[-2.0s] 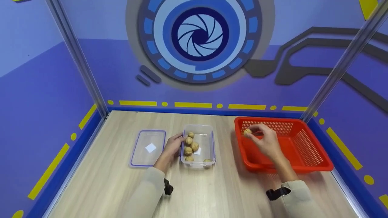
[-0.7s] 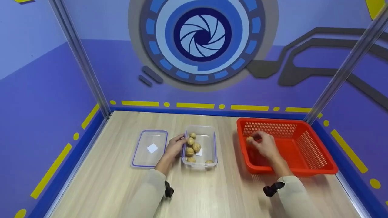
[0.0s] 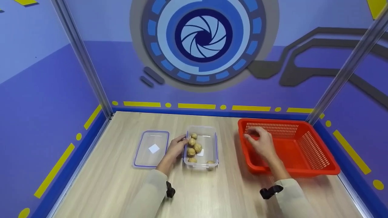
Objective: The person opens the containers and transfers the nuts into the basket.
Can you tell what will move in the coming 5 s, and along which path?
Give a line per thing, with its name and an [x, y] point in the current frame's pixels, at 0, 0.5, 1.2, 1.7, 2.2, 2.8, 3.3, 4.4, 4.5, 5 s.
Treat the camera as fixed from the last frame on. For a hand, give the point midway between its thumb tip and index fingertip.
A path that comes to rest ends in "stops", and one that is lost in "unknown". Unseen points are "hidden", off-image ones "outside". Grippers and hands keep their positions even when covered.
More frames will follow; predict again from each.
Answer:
light brown walnut: [261, 142] [272, 139] stops
right hand: [247, 135] [216, 139] [200, 145] [199, 149] stops

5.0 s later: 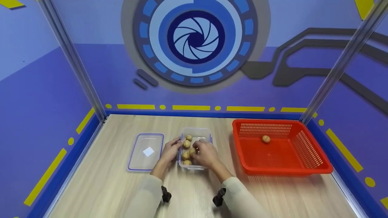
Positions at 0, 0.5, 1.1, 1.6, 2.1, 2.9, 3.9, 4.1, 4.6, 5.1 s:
light brown walnut: [192, 151] [192, 151] [196, 148] [222, 137] [243, 131] [244, 136] [244, 137] [244, 137] [244, 144] [244, 146]
right hand: [196, 153] [195, 153] [198, 150] [222, 139] [245, 133] [246, 138] [246, 138] [246, 138] [247, 137] [243, 133]

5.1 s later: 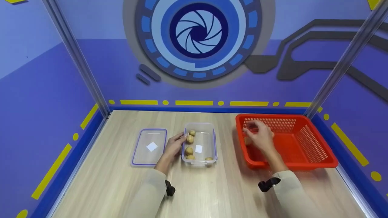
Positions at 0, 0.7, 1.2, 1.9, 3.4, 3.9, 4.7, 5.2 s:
right hand: [247, 128] [206, 139] [193, 146] [191, 150] stops

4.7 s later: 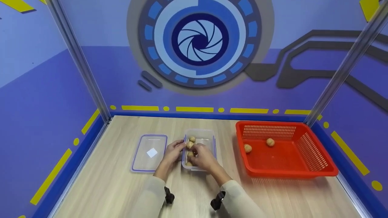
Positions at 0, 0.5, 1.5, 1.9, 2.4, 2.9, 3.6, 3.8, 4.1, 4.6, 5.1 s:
light brown walnut: [190, 155] [191, 155] [192, 153] [207, 145] [236, 141] [254, 139] [257, 141] [257, 141] [256, 146] [260, 146] [264, 146]
right hand: [193, 156] [194, 156] [193, 154] [208, 147] [238, 143] [256, 141] [258, 141] [259, 142] [260, 142] [257, 140] [218, 143]

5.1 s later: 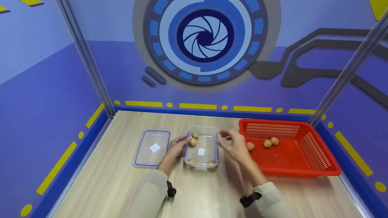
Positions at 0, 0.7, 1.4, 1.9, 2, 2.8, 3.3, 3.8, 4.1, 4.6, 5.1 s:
light brown walnut: [192, 161] [192, 161] [192, 161] [192, 160] [191, 160] [191, 159] [192, 155] [194, 149] [204, 147] [234, 139] [257, 133]
right hand: [220, 139] [195, 154] [194, 158] [194, 159] [194, 160] [195, 161] [195, 156] [196, 152] [206, 149] [236, 142] [259, 135]

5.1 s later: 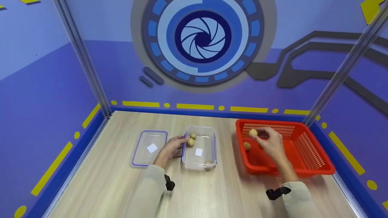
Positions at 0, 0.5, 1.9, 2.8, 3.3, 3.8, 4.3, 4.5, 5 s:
right hand: [256, 135] [258, 136] [259, 135] [207, 140] [194, 142] [190, 144] [191, 147] [192, 148] [196, 142]

